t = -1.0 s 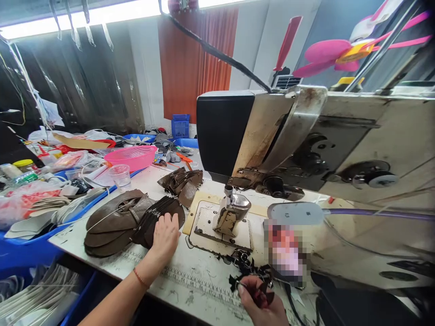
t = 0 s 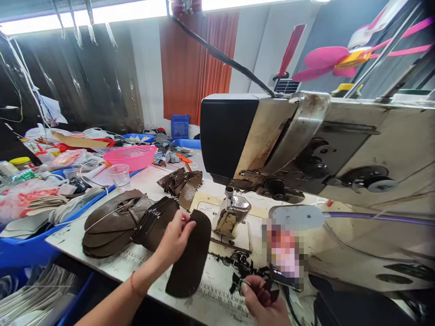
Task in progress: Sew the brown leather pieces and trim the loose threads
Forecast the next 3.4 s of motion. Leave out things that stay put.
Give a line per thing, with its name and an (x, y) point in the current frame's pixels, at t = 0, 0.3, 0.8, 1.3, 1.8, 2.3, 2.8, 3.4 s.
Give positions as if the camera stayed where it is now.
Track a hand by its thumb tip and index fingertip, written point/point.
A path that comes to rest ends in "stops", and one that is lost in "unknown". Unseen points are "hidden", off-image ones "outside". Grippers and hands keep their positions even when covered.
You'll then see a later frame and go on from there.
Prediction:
red-handled thread snips: (270, 284) (272, 281) (258, 268) (255, 265) (239, 278) (250, 224) stops
brown leather piece: (190, 254) (204, 287) (203, 288) (205, 282) (200, 259) (213, 210) (216, 200) (215, 199)
left hand: (195, 224)/(191, 225) (222, 255)/(222, 257) (230, 271)/(226, 270) (227, 272)/(225, 267) (223, 247)/(222, 240) (232, 201)/(231, 196) (233, 199)/(231, 194) (237, 194)/(234, 192)

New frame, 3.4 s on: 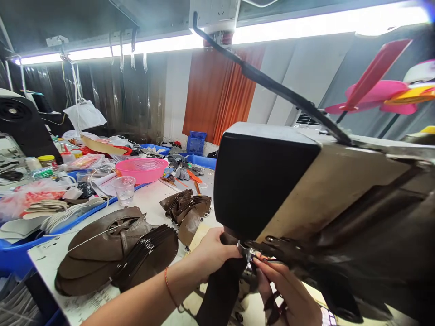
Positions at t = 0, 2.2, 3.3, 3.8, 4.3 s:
red-handled thread snips: (273, 308) outside hidden hidden hidden
brown leather piece: (223, 283) outside outside outside outside
left hand: (253, 254)/(249, 247) outside outside outside outside
right hand: (262, 279)/(254, 264) outside unknown

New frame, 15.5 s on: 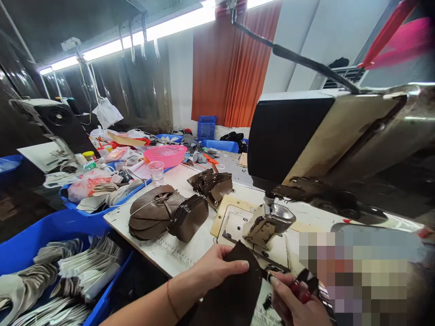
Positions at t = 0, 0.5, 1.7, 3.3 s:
red-handled thread snips: (303, 288) (298, 283) (285, 249) (289, 238)
brown leather piece: (232, 290) (232, 291) (244, 240) (252, 225)
left hand: (254, 270)/(250, 267) (258, 279)/(255, 269) (265, 224)/(260, 221) (282, 203)/(276, 199)
right hand: (270, 272)/(271, 280) (268, 272)/(271, 286) (282, 238)/(269, 231) (293, 228)/(278, 212)

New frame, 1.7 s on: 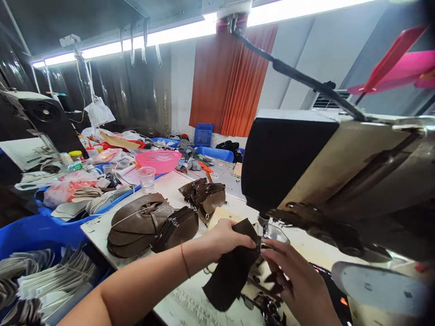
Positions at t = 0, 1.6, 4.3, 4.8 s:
red-handled thread snips: (277, 280) (281, 266) hidden hidden
brown leather piece: (232, 265) (242, 249) (228, 301) (226, 297)
left hand: (256, 249)/(251, 243) (275, 226)/(269, 220) outside outside
right hand: (274, 265)/(260, 256) (285, 253)/(271, 235) unknown

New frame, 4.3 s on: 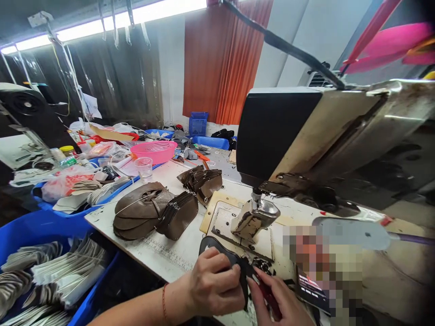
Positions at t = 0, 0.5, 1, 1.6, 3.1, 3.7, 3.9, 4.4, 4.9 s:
red-handled thread snips: hidden hidden hidden (255, 279) hidden (260, 276) (261, 279) (261, 283) (270, 288)
brown leather piece: (228, 263) (226, 261) (224, 275) (210, 260) (228, 261) (231, 243) (231, 246) (227, 251) (226, 247)
left hand: (237, 282)/(235, 293) (242, 287)/(230, 296) (232, 251)/(230, 244) (216, 271)/(221, 255) (244, 270)/(237, 257) (252, 270)/(241, 250) (252, 272)/(241, 251) (247, 272)/(239, 253) (245, 276)/(239, 258)

